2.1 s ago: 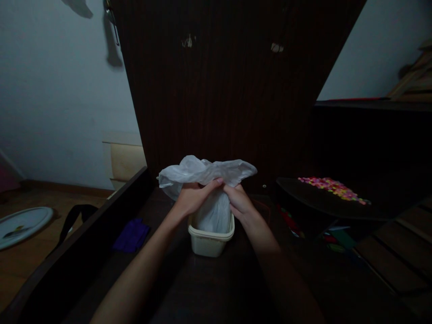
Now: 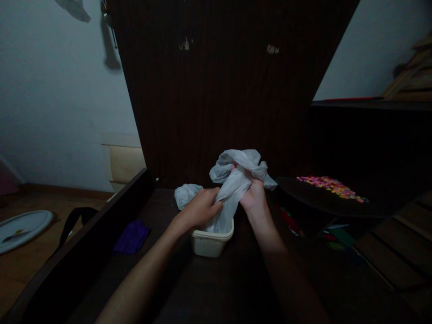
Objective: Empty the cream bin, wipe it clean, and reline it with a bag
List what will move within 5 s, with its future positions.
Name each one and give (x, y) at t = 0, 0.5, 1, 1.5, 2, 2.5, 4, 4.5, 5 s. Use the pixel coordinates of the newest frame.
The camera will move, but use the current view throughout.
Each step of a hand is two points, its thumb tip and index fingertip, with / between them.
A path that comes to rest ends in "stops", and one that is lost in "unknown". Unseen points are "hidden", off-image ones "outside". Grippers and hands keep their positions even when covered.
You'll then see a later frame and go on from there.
white plastic bin liner: (234, 184) (241, 188) (240, 186) (241, 186) (242, 187) (227, 195) (248, 216) (249, 219) (241, 210)
left hand: (219, 202)/(222, 204) (217, 204)/(219, 206) (242, 206)/(239, 203) (235, 204)/(227, 211) (232, 202)/(229, 207) (230, 201)/(230, 202) (233, 214)/(233, 191) (224, 202)/(228, 198) (224, 202)/(225, 197)

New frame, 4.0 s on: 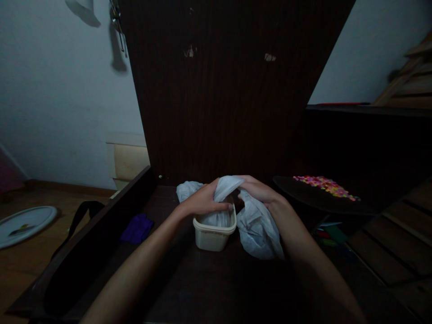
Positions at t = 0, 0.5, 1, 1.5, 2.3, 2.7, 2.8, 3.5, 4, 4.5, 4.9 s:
white plastic bin liner: (244, 209) (246, 212) (239, 204) (234, 189) (234, 192) (229, 206) (231, 206) (244, 219) (236, 225) (231, 211) (225, 209)
left hand: (231, 207)/(231, 186) (223, 196)/(227, 193) (223, 197)/(224, 192) (222, 187)/(225, 194) (219, 188)/(220, 195) (223, 192)/(228, 184) (223, 193)/(227, 184) (223, 189)/(212, 185) (246, 209)/(233, 205) (234, 214)/(237, 209) (227, 215)/(233, 205)
right hand: (227, 186)/(225, 186) (229, 194)/(231, 195) (236, 195)/(232, 188) (237, 205)/(232, 193) (248, 204)/(242, 196) (225, 196)/(219, 186) (227, 191)/(220, 185) (227, 188)/(222, 177) (222, 186)/(228, 173) (222, 185)/(228, 180) (226, 186)/(229, 175)

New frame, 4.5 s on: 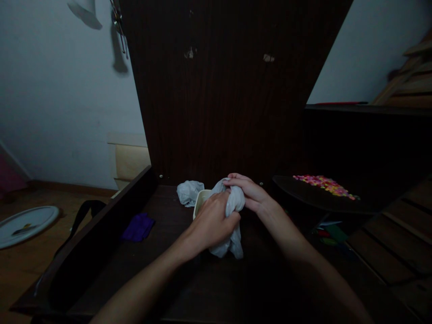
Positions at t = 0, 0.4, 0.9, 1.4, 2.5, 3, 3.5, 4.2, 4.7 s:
white plastic bin liner: (231, 209) (225, 207) (218, 203) (217, 204) (218, 199) (218, 198) (218, 200) (218, 201) (220, 203)
left hand: (233, 212)/(237, 207) (226, 213)/(233, 203) (202, 207)/(209, 211) (197, 203)/(204, 204) (214, 182)/(215, 179) (220, 184)/(204, 180) (219, 187)/(220, 190) (216, 194)/(218, 192) (221, 199)/(224, 192)
right hand: (221, 184)/(228, 179) (225, 185)/(229, 174) (223, 198)/(223, 177) (216, 202)/(218, 185) (215, 190)/(225, 189) (218, 188)/(230, 188) (226, 198)/(221, 188) (228, 200)/(219, 192) (227, 198)/(223, 195)

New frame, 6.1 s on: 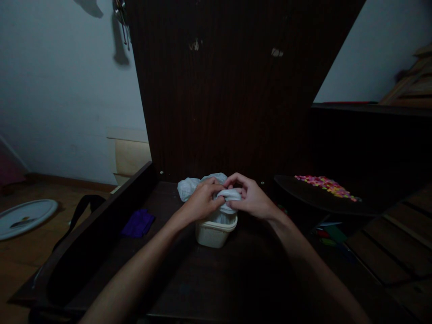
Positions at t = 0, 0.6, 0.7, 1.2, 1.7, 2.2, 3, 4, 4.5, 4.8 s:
left hand: (223, 197)/(229, 197) (221, 201)/(223, 198) (221, 202)/(221, 198) (218, 197)/(222, 184) (216, 197)/(219, 188) (216, 197)/(226, 194) (217, 200)/(223, 196) (214, 197)/(217, 183) (216, 197)/(219, 189) (219, 198)/(219, 188)
right hand: (227, 204)/(225, 187) (233, 196)/(224, 191) (234, 196)/(223, 190) (232, 199)/(220, 186) (230, 199)/(228, 190) (229, 204)/(229, 192) (231, 198)/(230, 184) (228, 195)/(231, 182) (227, 200)/(228, 183) (227, 196)/(227, 188)

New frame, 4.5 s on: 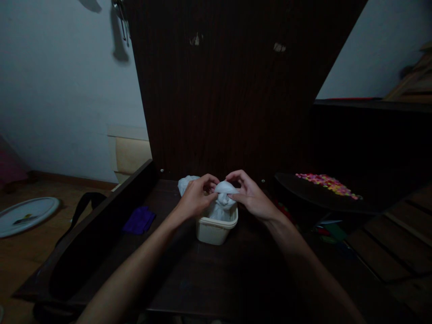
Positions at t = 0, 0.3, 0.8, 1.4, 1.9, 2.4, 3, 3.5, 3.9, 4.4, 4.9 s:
left hand: (217, 195)/(220, 186) (220, 196)/(220, 185) (225, 199)/(220, 184) (223, 195)/(220, 180) (222, 190)/(217, 177) (219, 195)/(226, 185) (220, 201)/(219, 192) (219, 199)/(222, 189) (229, 194)/(221, 189) (221, 190)/(220, 185) (214, 189)/(216, 185)
right hand: (228, 197)/(229, 181) (228, 194)/(228, 185) (232, 192)/(225, 189) (230, 191)/(236, 191) (220, 197)/(221, 190) (225, 198)/(218, 194) (230, 190)/(231, 189) (225, 191)/(228, 192) (228, 190)/(230, 192) (230, 189)/(233, 191) (232, 190)/(233, 193)

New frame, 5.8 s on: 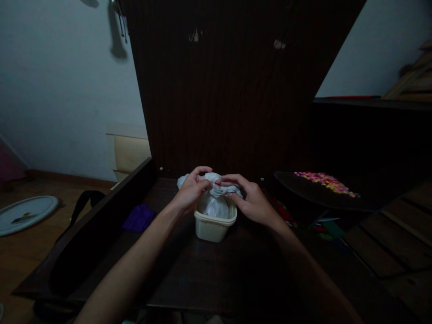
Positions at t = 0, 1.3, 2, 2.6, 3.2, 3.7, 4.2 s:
white plastic bin liner: (217, 195) (221, 194) (226, 194) stops
left hand: (213, 186)/(211, 171) (221, 198)/(217, 175) (220, 197)/(222, 191) (232, 187)/(233, 184) (233, 189)/(240, 187) (229, 191)/(233, 184) (222, 189)/(229, 189)
right hand: (230, 193)/(221, 181) (229, 187)/(229, 185) (240, 184)/(242, 184) (234, 185)/(236, 182) (233, 185)/(235, 183) (235, 183)/(235, 182) (237, 185)/(232, 173)

